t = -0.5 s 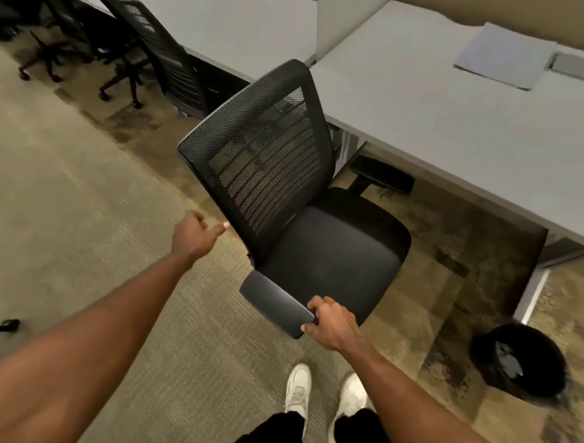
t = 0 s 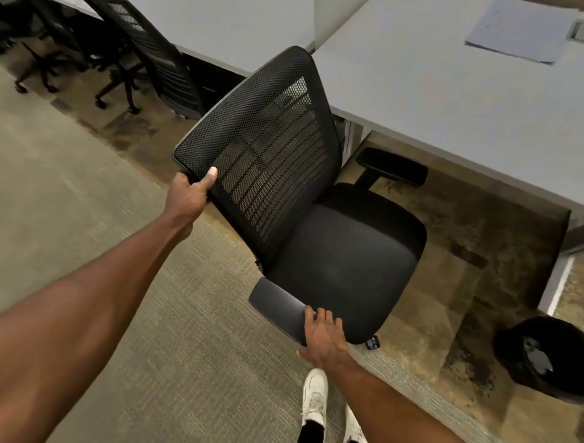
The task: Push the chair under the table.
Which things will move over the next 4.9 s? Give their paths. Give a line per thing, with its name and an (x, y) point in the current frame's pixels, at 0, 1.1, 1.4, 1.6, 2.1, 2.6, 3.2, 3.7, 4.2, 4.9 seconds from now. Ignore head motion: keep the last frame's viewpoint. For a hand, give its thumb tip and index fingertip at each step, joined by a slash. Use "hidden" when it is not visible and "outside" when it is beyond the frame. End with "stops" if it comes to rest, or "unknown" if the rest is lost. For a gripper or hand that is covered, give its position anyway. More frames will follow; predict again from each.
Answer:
black mesh-back office chair: (301, 210) (320, 242) (347, 252) (367, 260) (413, 300) (452, 335) (430, 294) (436, 257) (500, 220) (565, 195)
left hand: (215, 171)/(212, 174) (254, 239)/(255, 237) (302, 270)/(297, 263) (348, 295)/(337, 282) (461, 386)/(442, 361) (353, 306)/(345, 288) (364, 272)/(329, 216) (376, 224)/(364, 203) (439, 186)/(419, 170) (501, 153)/(471, 143)
right hand: (300, 349)/(311, 310) (395, 369)/(385, 331) (430, 380)/(420, 346) (419, 387)/(420, 356) (417, 365)/(434, 331) (489, 422)/(529, 392) (503, 388)/(557, 366) (533, 328)/(565, 321) outside outside

